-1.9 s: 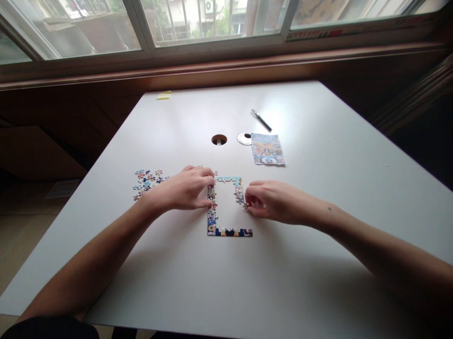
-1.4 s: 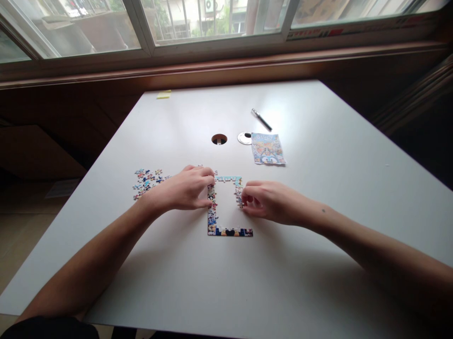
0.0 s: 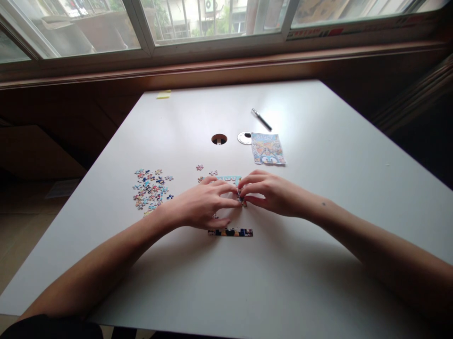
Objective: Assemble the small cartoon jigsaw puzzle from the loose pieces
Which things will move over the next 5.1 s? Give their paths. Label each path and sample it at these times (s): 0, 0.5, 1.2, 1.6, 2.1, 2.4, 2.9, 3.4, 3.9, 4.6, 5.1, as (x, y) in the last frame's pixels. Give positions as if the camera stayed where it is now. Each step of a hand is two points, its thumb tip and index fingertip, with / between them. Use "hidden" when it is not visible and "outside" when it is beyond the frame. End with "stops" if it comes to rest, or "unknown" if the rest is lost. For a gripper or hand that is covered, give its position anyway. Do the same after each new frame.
left hand: (230, 218)/(243, 209) (230, 220)/(242, 210) (232, 228)/(244, 211) (222, 221)/(227, 186) (218, 229)/(221, 187) (217, 230)/(220, 190) (216, 230)/(218, 191) (219, 209)/(212, 194) (212, 199)/(215, 185) (195, 192)/(205, 185) (195, 190)/(201, 187)
right hand: (246, 199)/(241, 203) (246, 201)/(242, 203) (245, 201)/(241, 204) (245, 207)/(239, 190) (245, 207)/(243, 196) (245, 205)/(245, 197) (245, 202)/(243, 197) (245, 200)/(243, 198) (245, 200)/(242, 196) (249, 181)/(245, 180) (250, 179)/(247, 179)

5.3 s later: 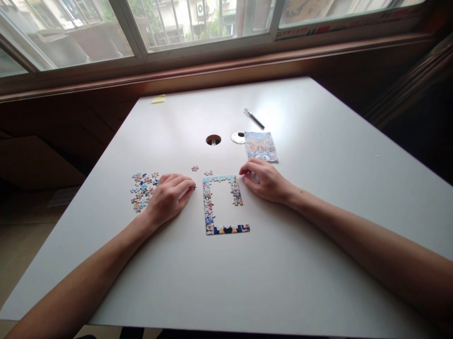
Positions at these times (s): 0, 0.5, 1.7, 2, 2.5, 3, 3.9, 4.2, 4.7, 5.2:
dark jigsaw edge piece: hidden (192, 187) (192, 187) (192, 187) (193, 187) (194, 189) (228, 195) (230, 196) (242, 206) (242, 208)
left hand: (190, 189)/(196, 189) (178, 175)/(184, 172) (203, 172)/(207, 171) (185, 185)/(188, 185) (192, 188)/(192, 189) (192, 189)/(196, 191) (230, 194)/(223, 186) (230, 194)/(224, 188) (229, 210)/(240, 207) (228, 211)/(241, 208)
right hand: (245, 177)/(241, 177) (247, 178)/(243, 177) (247, 178)/(243, 178) (246, 178)/(242, 178) (247, 179)/(242, 178) (247, 179)/(243, 178) (235, 201)/(233, 195) (236, 198)/(233, 195) (252, 206)/(248, 207) (249, 208)/(250, 210)

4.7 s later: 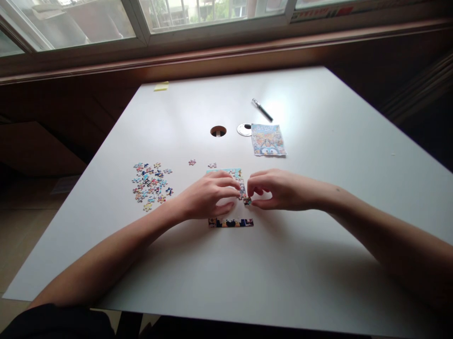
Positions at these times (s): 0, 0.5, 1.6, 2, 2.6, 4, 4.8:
left hand: (233, 203)/(244, 201) (232, 204)/(245, 202) (231, 211)/(246, 207) (232, 212)/(246, 205) (223, 210)/(241, 206) (222, 210)/(217, 186) (186, 167)/(183, 167)
right hand: (257, 201)/(253, 201) (254, 203)/(255, 204) (253, 203)/(262, 204) (251, 202)/(260, 205) (251, 202)/(255, 205) (251, 200)/(252, 199) (247, 199)/(244, 192)

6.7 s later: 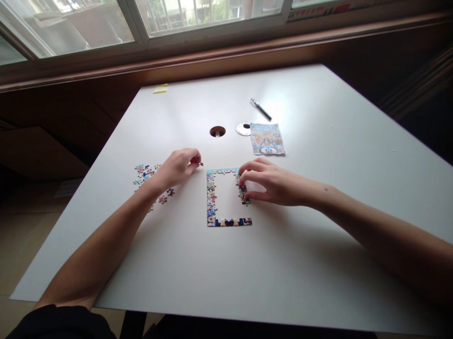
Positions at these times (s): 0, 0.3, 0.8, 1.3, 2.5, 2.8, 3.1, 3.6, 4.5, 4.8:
pale blue jigsaw edge piece: (200, 164) (233, 189) (240, 204) (240, 205) (245, 208) stops
left hand: (200, 164)/(201, 165) (232, 190)/(235, 190) (238, 203)/(242, 207) (231, 204)/(232, 211) (244, 210)/(240, 215) (242, 208)/(240, 213) (236, 206)/(238, 209) (226, 201)/(231, 202) (192, 168)/(194, 169) (191, 169)/(189, 170)
right hand: (248, 195)/(241, 189) (249, 194)/(245, 191) (250, 200)/(245, 197) (248, 200)/(243, 198) (249, 201)/(245, 197) (249, 201)/(244, 198) (250, 201)/(244, 198) (249, 202)/(244, 197) (246, 196)/(243, 193) (247, 196)/(243, 193)

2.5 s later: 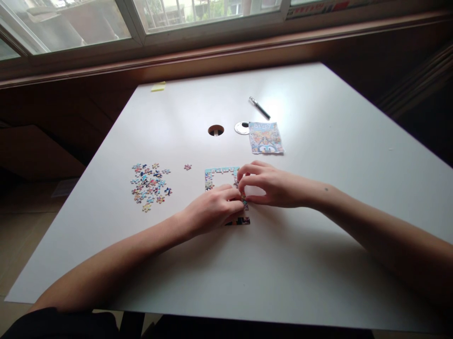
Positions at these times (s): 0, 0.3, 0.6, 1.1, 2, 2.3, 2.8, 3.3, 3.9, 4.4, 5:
pink jigsaw edge piece: (188, 167) (188, 167) (188, 167) (188, 167) (188, 167) (187, 167) (185, 168) (196, 168) (241, 192) (241, 191) (242, 198)
left hand: (243, 209)/(238, 214) (240, 207)/(239, 212) (234, 205)/(237, 208) (224, 200)/(229, 201) (191, 167)/(192, 168) (190, 168)/(188, 169) (189, 168)/(185, 169) (198, 172)/(201, 170) (243, 202)/(246, 192) (240, 195)/(243, 187) (243, 199)/(245, 200)
right hand: (247, 200)/(244, 196) (248, 200)/(243, 197) (248, 200)/(242, 197) (247, 201)/(243, 196) (245, 195)/(241, 192) (245, 195)/(242, 192) (246, 195)/(242, 191) (245, 196)/(242, 194) (242, 195)/(244, 199) (244, 193)/(247, 199) (246, 199)/(252, 206)

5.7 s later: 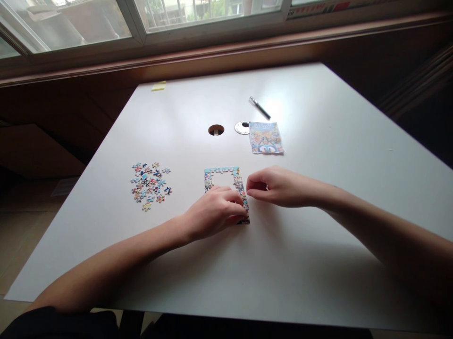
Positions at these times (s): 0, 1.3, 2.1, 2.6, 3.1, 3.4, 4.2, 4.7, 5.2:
left hand: (247, 217)/(247, 219) (239, 218)/(241, 218) (213, 214)/(212, 179) (214, 213)/(213, 177) (214, 219)/(212, 177) (215, 223)/(212, 178) (215, 222)/(214, 179) (212, 216)/(214, 178) (160, 198)/(154, 166)
right hand: (252, 194)/(257, 201) (248, 203)/(248, 201) (256, 212)/(238, 203) (261, 225)/(239, 205) (252, 214)/(240, 188) (246, 217)/(236, 180) (246, 216)/(237, 179) (250, 209)/(239, 177) unknown

